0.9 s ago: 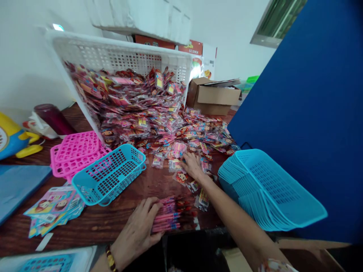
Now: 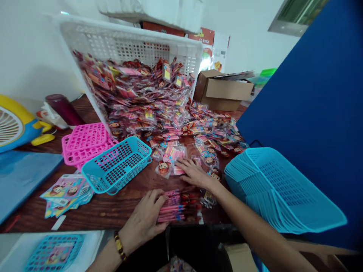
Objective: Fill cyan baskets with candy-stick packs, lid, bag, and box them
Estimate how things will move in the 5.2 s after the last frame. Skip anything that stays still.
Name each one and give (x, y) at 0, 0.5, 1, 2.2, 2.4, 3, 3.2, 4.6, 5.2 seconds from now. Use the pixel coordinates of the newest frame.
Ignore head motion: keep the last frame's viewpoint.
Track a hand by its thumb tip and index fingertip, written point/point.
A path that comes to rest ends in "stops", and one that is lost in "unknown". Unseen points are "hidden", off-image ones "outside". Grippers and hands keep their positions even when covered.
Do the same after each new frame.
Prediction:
right hand: (182, 176)/(175, 163) (181, 180)/(178, 173) (199, 153)/(200, 153) (189, 159)/(193, 155) (170, 154)/(175, 152) (179, 166)/(176, 158) (178, 168)/(178, 162) (173, 184)/(175, 173) (171, 179)/(170, 167)

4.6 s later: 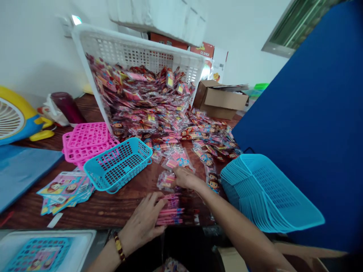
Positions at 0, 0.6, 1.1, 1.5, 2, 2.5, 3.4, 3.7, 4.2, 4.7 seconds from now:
cyan plastic basket: (119, 165) (119, 165) (119, 165) (119, 165) (119, 165) (119, 165) (119, 165) (120, 163) (146, 179) (150, 181)
bundle of pink candy-stick packs: (173, 210) (174, 207) (173, 208) (173, 206) (172, 205) (172, 202) (169, 200) (171, 196) (154, 177) (148, 183)
pink candy-stick pack: (168, 181) (168, 173) (168, 190) hidden hidden hidden hidden hidden hidden hidden
left hand: (160, 222)/(169, 204) (162, 220)/(169, 202) (165, 216)/(167, 195) (165, 216)/(167, 197) (165, 216)/(167, 196) (165, 216)/(167, 197) (148, 203)/(146, 182) (118, 186)/(112, 180) (127, 204)/(120, 200) (129, 204)/(122, 199)
right hand: (171, 185)/(173, 175) (169, 180)/(169, 168) (168, 192)/(165, 187) (171, 185)/(168, 186) (168, 183)/(167, 183) (170, 187)/(168, 185) (174, 216)/(168, 185) (178, 213)/(171, 182) (164, 190)/(155, 165) (153, 196)/(147, 177)

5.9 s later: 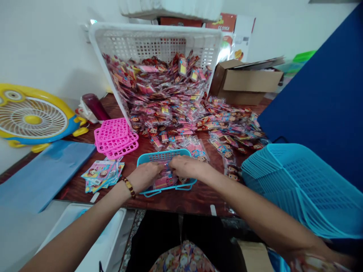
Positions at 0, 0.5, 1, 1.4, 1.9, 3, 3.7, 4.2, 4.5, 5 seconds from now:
cyan plastic basket: (167, 172) (154, 165) (140, 159) stops
bundle of pink candy-stick packs: (166, 175) (158, 167) (143, 160) stops
bundle of pink and yellow candy-stick packs: (196, 149) (198, 149) (194, 165) (199, 172) (191, 179) (184, 185) (181, 192) (170, 198) (177, 203) (190, 196)
yellow candy-stick pack: (234, 189) (234, 189) (234, 189) (234, 189) (234, 189) (234, 189) (232, 188) (205, 192) (210, 186) (193, 185)
left hand: (158, 174)/(161, 174) (150, 167)/(150, 168) (140, 154)/(138, 155) (192, 178)/(198, 173) (185, 184)/(187, 174) (182, 186)/(176, 163) (178, 192)/(176, 189) (167, 200)/(164, 198) (171, 205)/(169, 204) (184, 195)/(185, 195)
right hand: (176, 171)/(174, 172) (190, 142)/(188, 141) (187, 165)/(186, 153) (210, 174)/(207, 170) (200, 172)/(205, 171) (196, 191)/(191, 185) (231, 194)/(225, 183) (204, 190)/(201, 182) (210, 186)/(209, 179) (196, 188)/(196, 181)

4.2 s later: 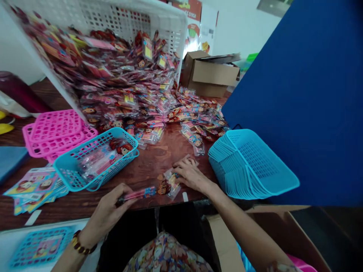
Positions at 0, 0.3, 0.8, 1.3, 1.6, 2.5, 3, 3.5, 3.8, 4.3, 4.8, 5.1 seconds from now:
bundle of pink and yellow candy-stick packs: (142, 194) (149, 198) (163, 188) (160, 186) (158, 185) (152, 190) (151, 191) (152, 186) (152, 188) (152, 190) (152, 188) (152, 187)
yellow candy-stick pack: (176, 181) (181, 175) (163, 178) hidden hidden hidden hidden hidden hidden hidden hidden hidden
yellow candy-stick pack: (196, 141) (196, 141) (196, 141) (196, 141) (196, 141) (161, 161) (145, 183) hidden hidden hidden hidden hidden
pink candy-stick pack: hidden hidden hidden hidden hidden hidden (180, 159) (181, 159) (178, 163) (170, 169) (148, 174) hidden
left hand: (135, 198)/(133, 196) (141, 202)/(139, 201) (155, 188)/(156, 189) (153, 186)/(152, 173) (154, 189)/(157, 179) (146, 195)/(147, 191) (145, 194)/(147, 190) (145, 193)/(144, 178) (147, 193)/(149, 187) stops
right hand: (176, 180)/(173, 173) (182, 175)/(181, 169) (168, 179)/(168, 173) (170, 194)/(164, 183) (169, 193)/(159, 185) (166, 159)/(166, 154) (153, 181)/(150, 181) (178, 157)/(181, 152) (178, 153)/(178, 152) (177, 165)/(168, 157) (161, 171)/(156, 172) (152, 147)/(150, 148)

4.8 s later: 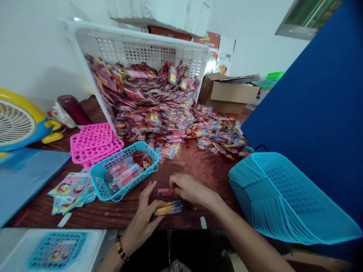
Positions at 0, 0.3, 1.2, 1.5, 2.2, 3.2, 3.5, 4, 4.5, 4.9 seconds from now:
bundle of pink and yellow candy-stick packs: (169, 208) (169, 206) (169, 205) (169, 205) (170, 207) (185, 196) (184, 193) (179, 198) (172, 205) (171, 203)
pink candy-stick pack: hidden hidden (177, 163) (186, 166) (188, 182) (184, 183) (183, 186) hidden hidden hidden
yellow candy-stick pack: hidden hidden hidden hidden hidden hidden hidden hidden (212, 164) (201, 183)
left hand: (160, 211)/(166, 205) (160, 213)/(166, 203) (160, 212)/(161, 194) (161, 211)/(165, 202) (162, 214)/(166, 203) (177, 200)/(181, 195) (177, 198)/(180, 193) (173, 204)/(176, 196) (165, 213)/(167, 202) (166, 212)/(168, 202)
right hand: (179, 189)/(174, 190) (171, 163)/(168, 164) (185, 165)/(184, 159) (185, 165)/(187, 164) (189, 179)/(187, 174) (188, 181)/(190, 180) (190, 187)/(187, 183) (200, 145)/(201, 140) (201, 158)/(198, 158) (186, 161)/(188, 154)

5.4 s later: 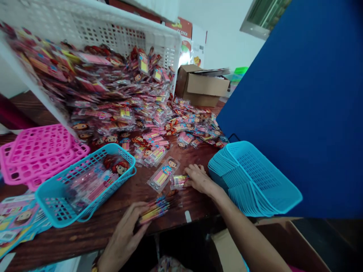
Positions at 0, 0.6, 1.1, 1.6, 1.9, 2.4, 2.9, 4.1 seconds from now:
yellow candy-stick pack: (180, 182) (160, 181) (148, 196) (152, 203) hidden hidden hidden hidden
small bunch of candy-stick packs: hidden hidden (151, 156) (151, 156) (147, 157) (154, 172) (155, 169) (158, 169)
right hand: (186, 183)/(184, 177) (167, 178)/(164, 170) (162, 192)/(155, 190) (158, 189)/(156, 190) (153, 155)/(153, 146) (156, 159)/(152, 153) (164, 168)/(161, 160) (171, 154)/(173, 146)

